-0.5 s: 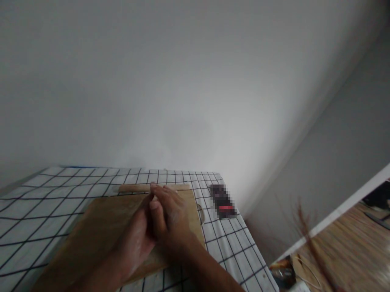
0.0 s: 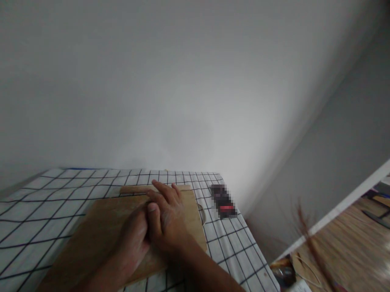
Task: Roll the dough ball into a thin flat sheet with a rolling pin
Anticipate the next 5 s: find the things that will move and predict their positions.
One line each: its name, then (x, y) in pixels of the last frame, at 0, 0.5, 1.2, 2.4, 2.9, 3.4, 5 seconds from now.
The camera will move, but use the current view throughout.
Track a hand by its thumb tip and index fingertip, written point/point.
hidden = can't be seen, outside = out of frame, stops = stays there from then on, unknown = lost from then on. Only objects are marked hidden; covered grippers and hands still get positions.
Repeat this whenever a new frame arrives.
pale dough: hidden (148, 200) (155, 215) (156, 216) (154, 216) (155, 224) (156, 224)
wooden rolling pin: (149, 189) (149, 189) (149, 189) (163, 191) (212, 167) (217, 168) (157, 224)
right hand: (149, 209)/(142, 190) (180, 187)/(170, 180) (192, 180)/(183, 180) (190, 180)/(187, 177) (220, 176)/(204, 189) (221, 175)/(204, 188) (174, 206)/(185, 220)

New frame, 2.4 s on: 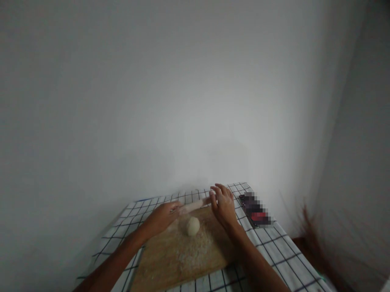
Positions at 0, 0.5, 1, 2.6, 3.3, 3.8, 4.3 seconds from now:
pale dough: (193, 226) (191, 226) (194, 233) (197, 235) stops
wooden rolling pin: (194, 206) (229, 177) (234, 177) (197, 234) (199, 242) (198, 249) (197, 236)
left hand: (185, 208)/(186, 212) (191, 234)/(191, 211) (200, 244)/(201, 222) (179, 229)/(186, 221) (180, 243)/(185, 238) (182, 252)/(187, 235) (180, 240)/(187, 227)
right hand: (212, 193)/(210, 190) (238, 184)/(227, 199) (238, 183)/(226, 197) (205, 217)/(218, 229) (210, 228)/(216, 232) (212, 244)/(218, 244) (209, 220)/(219, 227)

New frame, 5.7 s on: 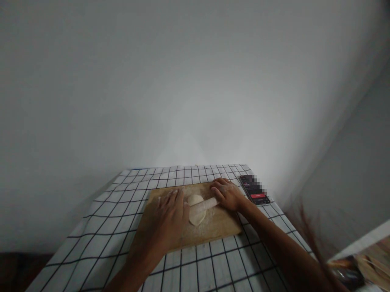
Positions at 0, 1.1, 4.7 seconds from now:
wooden rolling pin: (200, 207) (201, 205) (205, 167)
right hand: (214, 189)/(212, 189) (214, 185)/(210, 185) (209, 180)/(213, 188)

